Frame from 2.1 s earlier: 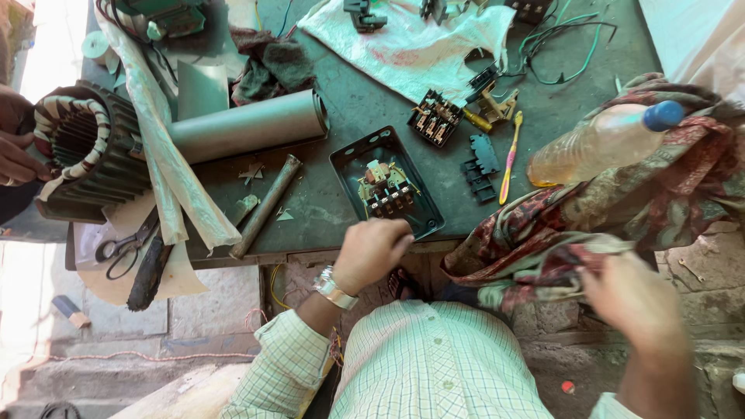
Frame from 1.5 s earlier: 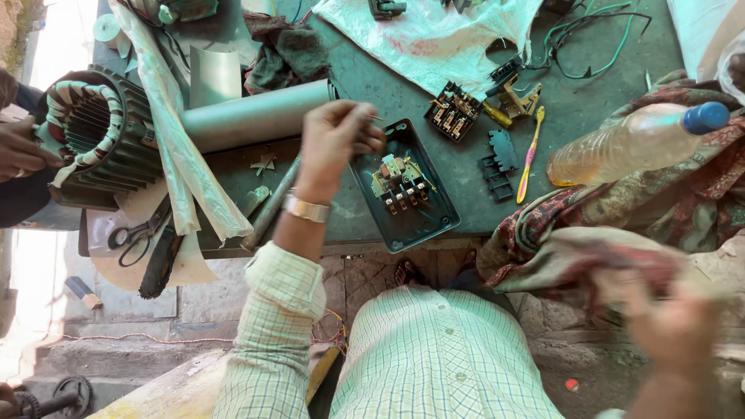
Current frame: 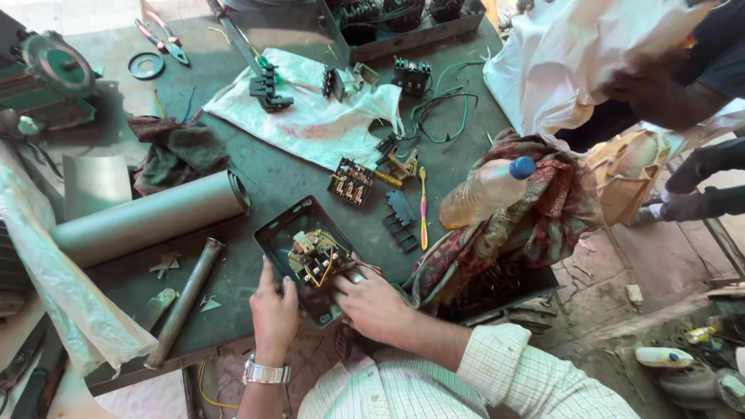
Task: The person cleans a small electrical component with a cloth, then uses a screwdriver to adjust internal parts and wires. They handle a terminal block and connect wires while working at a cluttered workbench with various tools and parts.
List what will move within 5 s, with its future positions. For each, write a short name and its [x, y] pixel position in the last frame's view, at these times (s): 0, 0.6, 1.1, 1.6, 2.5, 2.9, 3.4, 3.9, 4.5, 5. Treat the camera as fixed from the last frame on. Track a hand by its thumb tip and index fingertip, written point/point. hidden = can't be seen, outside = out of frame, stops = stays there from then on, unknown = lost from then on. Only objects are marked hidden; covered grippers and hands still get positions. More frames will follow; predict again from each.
red and grey patterned cloth: [495, 239] [487, 239] [485, 234] [487, 246] [480, 252] [471, 250] [480, 247] [486, 242] [495, 239] [495, 238]
right hand: [348, 321]/[347, 303] [349, 319]/[350, 298] [343, 324]/[337, 295] [337, 327]/[335, 304] [369, 308]/[363, 292] [336, 326]/[325, 304] [318, 333]/[307, 296] [336, 337]/[325, 303] [357, 296]/[350, 284] [361, 307]/[360, 297]

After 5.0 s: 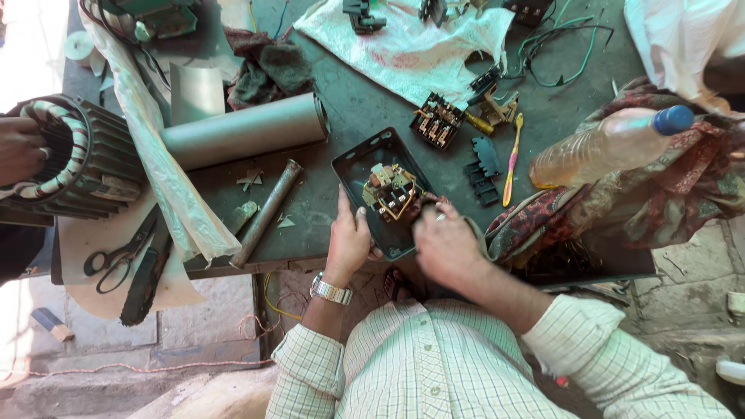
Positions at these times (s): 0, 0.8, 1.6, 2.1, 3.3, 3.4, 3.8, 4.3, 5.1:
black electrical box with contactor: [387, 191] [390, 194] [388, 194] [397, 195] [399, 203] stops
red and grey patterned cloth: [600, 212] [603, 218] [596, 217] [605, 223] [571, 220] [565, 219] [572, 214] [580, 212] [579, 214]
left hand: [361, 213]/[340, 184] [363, 210]/[340, 181] [363, 216]/[333, 188] [361, 151]/[352, 134] [355, 235]/[357, 255] [341, 221]/[337, 242] [358, 188]/[359, 187] stops
right hand: [428, 257]/[428, 247] [429, 254]/[419, 244] [487, 235]/[485, 226] [561, 246]/[566, 228] [491, 232]/[498, 226] [471, 216]/[478, 211] [450, 221]/[435, 191] [439, 233]/[431, 224] [447, 225]/[441, 214]

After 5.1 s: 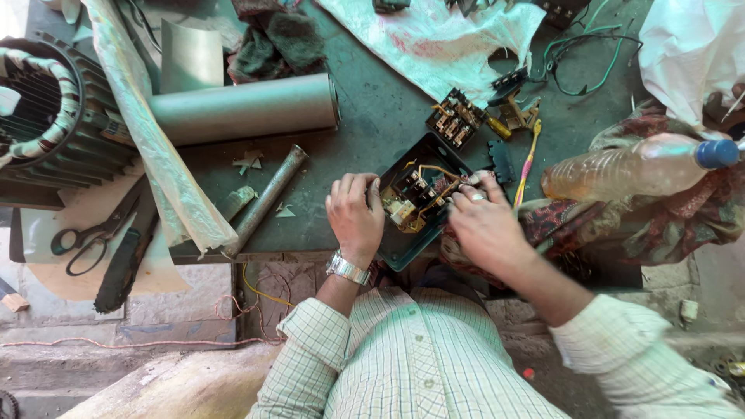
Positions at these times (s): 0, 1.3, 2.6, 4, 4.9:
black electrical box with contactor: [420, 198] [417, 201] [398, 185] stops
red and grey patterned cloth: [600, 227] [624, 222] [567, 224] stops
left hand: [376, 180]/[375, 181] [387, 175]/[372, 183] [364, 188]/[361, 207] stops
right hand: [461, 225]/[455, 212] [537, 212]/[533, 196] [406, 266]/[374, 241] [411, 273]/[390, 234] [394, 275]/[383, 249]

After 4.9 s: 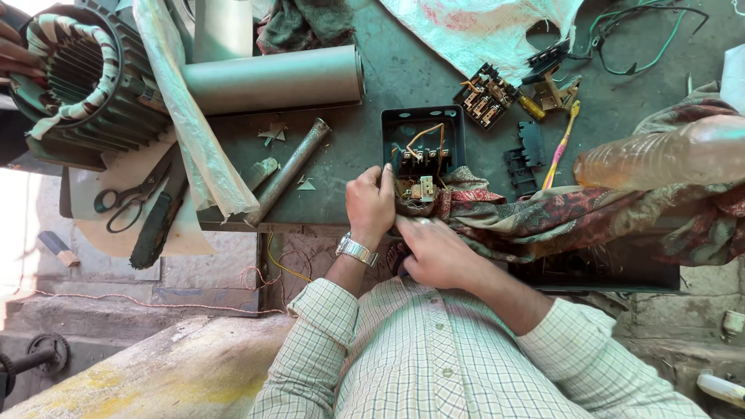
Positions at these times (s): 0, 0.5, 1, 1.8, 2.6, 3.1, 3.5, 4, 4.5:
black electrical box with contactor: [423, 163] [424, 162] [425, 168] [422, 165] [412, 158] [450, 161] stops
red and grey patterned cloth: [600, 216] [599, 213] [613, 215] [629, 215] [634, 222] [647, 229] [646, 228] [656, 230] [655, 231]
left hand: [388, 164]/[383, 188] [390, 162]/[384, 186] [388, 162]/[383, 187] [388, 160]/[383, 184] [388, 178]/[396, 202] [428, 194]/[423, 191] [428, 202]/[429, 196] [440, 192]/[445, 182] [458, 195]/[476, 186]
right hand: [411, 254]/[402, 228] [414, 240]/[405, 227] [455, 240]/[452, 226] [451, 224]/[445, 207] [593, 236]/[580, 225] [571, 241]/[579, 206] [569, 246]/[569, 227] [572, 251]/[574, 231] [576, 250]/[574, 231]

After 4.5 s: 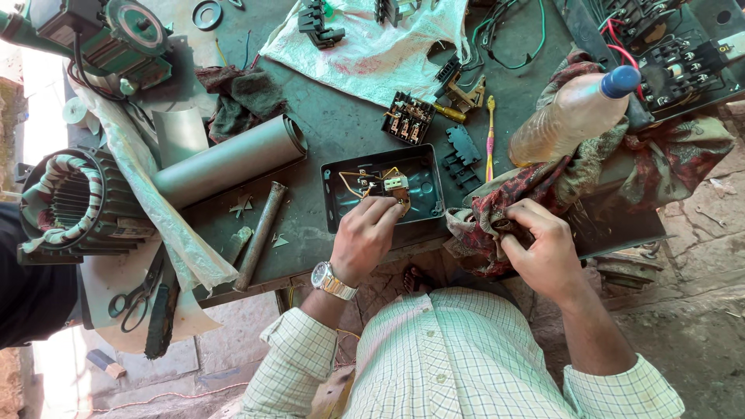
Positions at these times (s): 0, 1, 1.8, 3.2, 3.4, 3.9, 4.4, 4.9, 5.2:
black electrical box with contactor: [382, 187] [381, 192] [383, 197] [380, 215] [383, 215] [383, 214] [386, 211] [368, 203] [370, 204]
red and grey patterned cloth: [565, 192] [524, 193] [477, 197] [369, 212] [399, 213] [424, 213] [396, 215] [440, 216] [436, 218]
left hand: [390, 217]/[400, 205] [325, 193]/[317, 209] [324, 203]/[325, 221] [332, 248]/[335, 267] [334, 249]/[336, 267] [335, 243]/[332, 261] [341, 207]/[329, 219] [330, 227]/[331, 243] [332, 229]/[332, 244]
right hand: [508, 232]/[500, 215] [416, 227]/[416, 224] [400, 256]/[378, 233] [377, 276]/[379, 260] [370, 298]/[362, 279] [374, 279]/[368, 269] [398, 260]/[397, 248] [395, 271]/[374, 257] [398, 275]/[376, 252]

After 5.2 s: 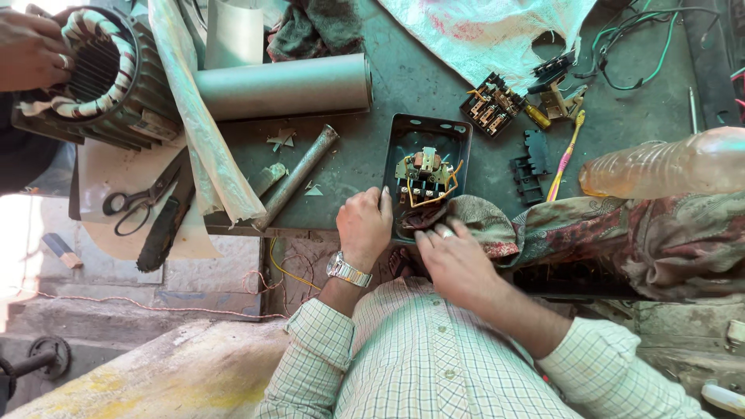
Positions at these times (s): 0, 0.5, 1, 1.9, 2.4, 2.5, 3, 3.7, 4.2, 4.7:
black electrical box with contactor: [427, 177] [424, 176] [423, 177] [425, 176] [403, 163] [398, 162] [398, 162] [414, 187] [408, 191] [415, 164]
red and grey patterned cloth: [605, 235] [600, 232] [600, 240] [603, 253] [623, 264] [630, 274] stops
left hand: [386, 190]/[379, 205] [385, 188]/[375, 209] [385, 187]/[375, 209] [388, 189]/[381, 177] [369, 158]/[369, 140] [365, 160]/[363, 145] [339, 318]/[338, 318] [408, 235]/[354, 214] [352, 181]/[358, 130] [387, 105]/[406, 89]
right hand: [439, 260]/[423, 228] [409, 265]/[396, 217] [426, 258]/[420, 243] [456, 252]/[454, 239] [608, 278]/[626, 272] [562, 275]/[590, 273] [572, 235]/[581, 231] [550, 193]/[549, 186] [516, 184]/[520, 155] [453, 187]/[460, 177]

